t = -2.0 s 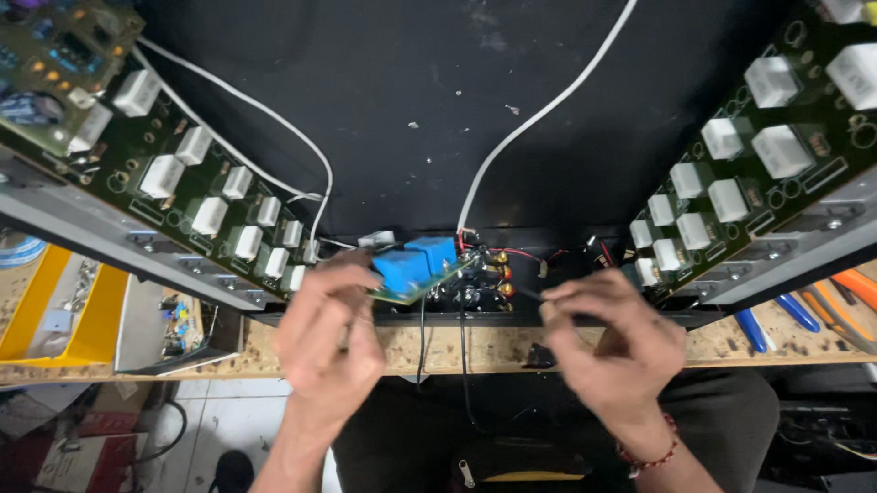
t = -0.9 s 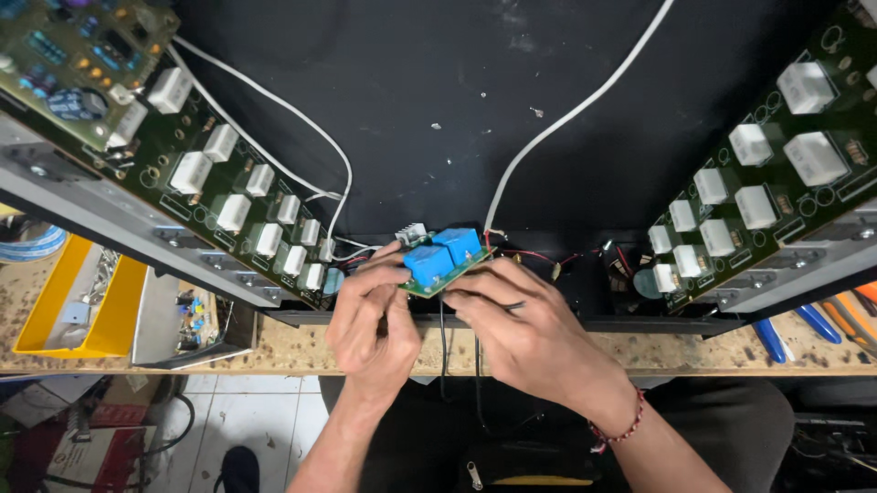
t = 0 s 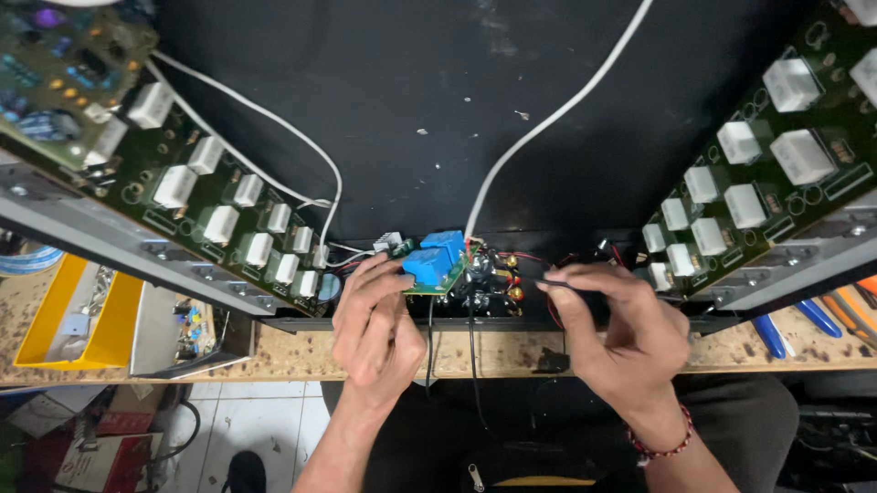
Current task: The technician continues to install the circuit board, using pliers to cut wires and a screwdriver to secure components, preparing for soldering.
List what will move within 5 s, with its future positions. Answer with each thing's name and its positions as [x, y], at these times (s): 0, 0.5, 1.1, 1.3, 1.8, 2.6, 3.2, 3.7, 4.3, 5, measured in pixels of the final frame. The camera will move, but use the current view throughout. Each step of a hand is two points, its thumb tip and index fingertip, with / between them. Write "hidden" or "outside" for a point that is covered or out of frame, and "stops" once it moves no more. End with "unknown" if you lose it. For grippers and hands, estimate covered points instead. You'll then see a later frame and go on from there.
small green circuit board with two blue relays: [426, 264] [404, 267] [403, 270] [400, 270] [398, 275] [395, 278] [395, 278] [395, 278] [405, 271] [416, 278]
thin black wire: [540, 283] [555, 312] [552, 330] [551, 332] [545, 333] [540, 344] [557, 349] [513, 323] [527, 328] [548, 321]
left hand: [392, 284]/[405, 298] [375, 296]/[394, 313] [385, 305]/[396, 320] [384, 302]/[396, 316] [384, 308]/[387, 313] [485, 321]/[505, 324] [481, 316]/[503, 327] [484, 322]/[504, 330] [424, 281]/[401, 263] [420, 295]/[413, 259]
right hand: [556, 291]/[572, 283] [568, 314]/[583, 322] [565, 338]/[571, 345] [565, 338]/[571, 344] [554, 342]/[563, 349] [549, 354]/[560, 356] [650, 357]/[669, 330] [528, 329]/[520, 328] [544, 344]/[540, 332] [562, 337]/[561, 318]

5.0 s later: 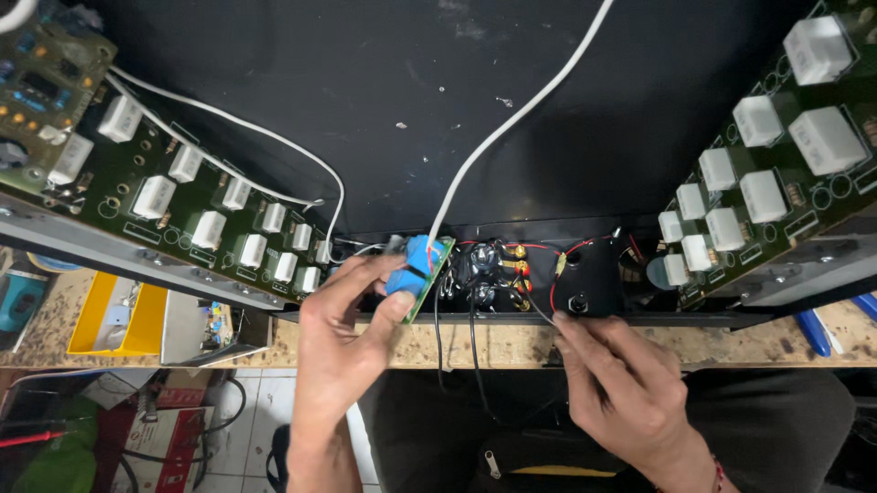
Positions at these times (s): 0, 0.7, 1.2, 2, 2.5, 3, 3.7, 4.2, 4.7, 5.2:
small green circuit board with two blue relays: [414, 274] [432, 252] [468, 256] [493, 298] [501, 284] [490, 263] [473, 259] [490, 280] [487, 285] [456, 265]
thin black wire: [550, 319] [533, 286] [497, 302] hidden hidden hidden hidden hidden hidden hidden
left hand: [412, 294]/[408, 256] [374, 278]/[384, 235] [426, 280]/[443, 242] [448, 346]/[469, 326] [446, 329]/[471, 301] [430, 287]/[456, 269] [475, 311]/[461, 286] [475, 362]/[450, 249] [475, 341]/[461, 267] [458, 315]/[419, 276]
right hand: [565, 336]/[562, 317] [547, 292]/[543, 279] [506, 306]/[499, 297] [564, 312]/[542, 259] [539, 324]/[528, 265] [501, 289]/[494, 252] [480, 319]/[471, 240] [543, 246]/[505, 229] [533, 248]/[497, 233] [543, 257]/[529, 235]

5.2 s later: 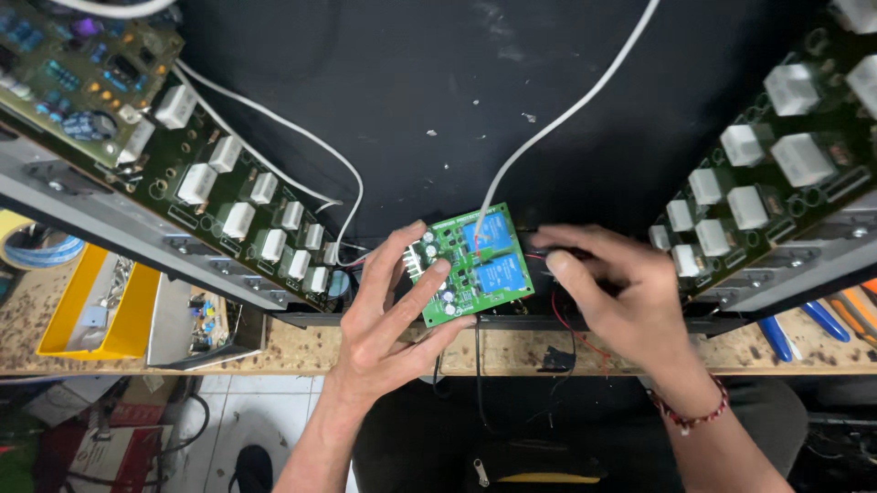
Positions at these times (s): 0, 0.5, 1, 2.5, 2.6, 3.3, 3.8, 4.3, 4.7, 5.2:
left hand: [470, 310]/[442, 268] [469, 306]/[439, 259] [476, 305]/[440, 249] [467, 303]/[456, 259] [466, 303]/[457, 263] [466, 303]/[455, 246] [429, 305]/[417, 268] [432, 299]/[427, 266] [436, 298]/[431, 278] [438, 299]/[432, 270]
right hand: [553, 257]/[538, 237] [538, 291]/[529, 259] [540, 300]/[539, 280] [507, 315]/[507, 300] [506, 313]/[507, 301] [505, 317]/[523, 252] [499, 308]/[485, 268] [507, 311]/[490, 269] [497, 306]/[510, 260] [502, 302]/[512, 262]

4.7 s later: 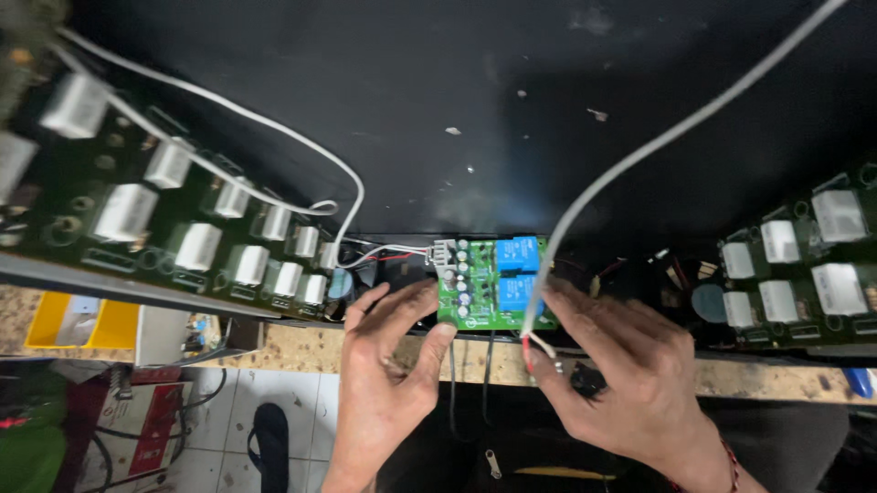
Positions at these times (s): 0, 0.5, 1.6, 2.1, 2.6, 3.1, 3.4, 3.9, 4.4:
small green circuit board with two blue relays: [495, 283] [492, 283] [498, 292] [497, 291] [499, 291] [499, 291] [495, 290] [499, 293] [518, 290]
left hand: [451, 326]/[446, 298] [453, 326]/[447, 287] [453, 330]/[454, 306] [457, 325]/[447, 290] [454, 328]/[454, 297] [454, 328]/[449, 294] [445, 330]/[444, 296] [453, 362]/[432, 294] [441, 363]/[420, 304]
right hand: [525, 344]/[546, 291] [530, 337]/[547, 292] [536, 349]/[551, 308] [528, 347]/[552, 306] [528, 352]/[548, 313] [560, 306]/[561, 255] [535, 303]/[555, 245] [539, 318]/[544, 244] [567, 313]/[553, 246]

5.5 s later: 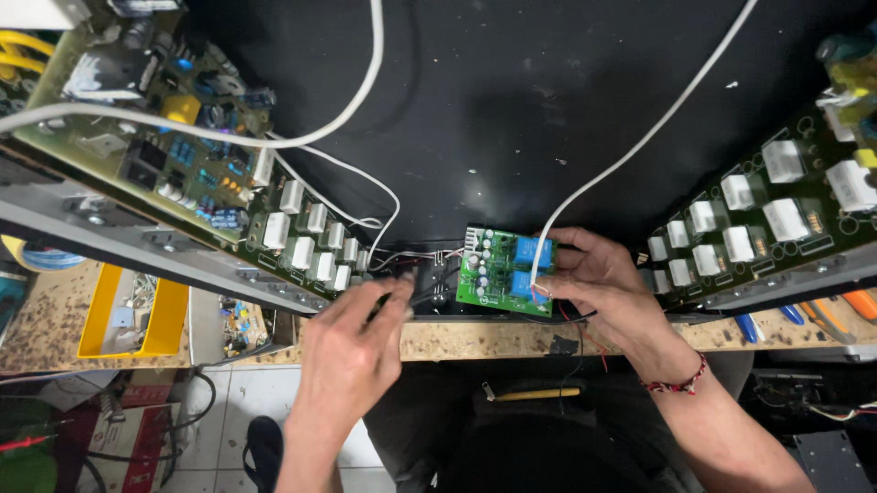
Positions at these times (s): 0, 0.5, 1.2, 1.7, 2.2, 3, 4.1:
small green circuit board with two blue relays: [506, 271] [502, 270] [503, 277] [496, 265] [511, 296] [518, 322] [520, 335]
right hand: [539, 284]/[532, 239] [535, 290]/[536, 236] [532, 295]/[533, 242] [527, 298]/[531, 241] [551, 329]/[548, 249] [558, 358]/[564, 267] [558, 358]/[564, 275]

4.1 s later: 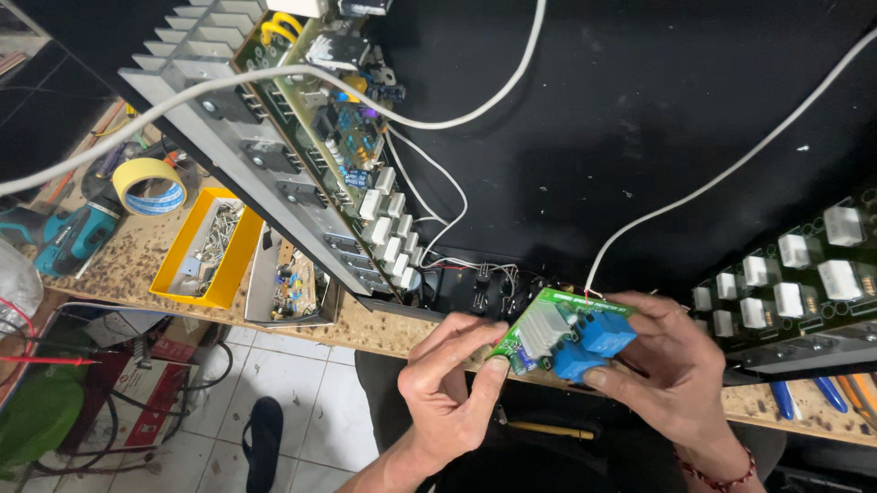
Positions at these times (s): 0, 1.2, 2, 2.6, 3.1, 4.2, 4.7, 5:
small green circuit board with two blue relays: [562, 340] [551, 351] [541, 357] [538, 357] [539, 355] [545, 361] stops
left hand: [502, 357]/[505, 327] [495, 341]/[497, 321] [487, 328]/[499, 321] [485, 329]/[494, 323] [489, 327]/[495, 324] [483, 345]/[497, 323] [495, 343]/[511, 318] [500, 341]/[511, 315]
right hand: [591, 372]/[609, 297] [557, 410]/[587, 356] [546, 415]/[573, 361] [546, 414]/[573, 360] [545, 413]/[568, 364] [553, 413]/[575, 365] stops

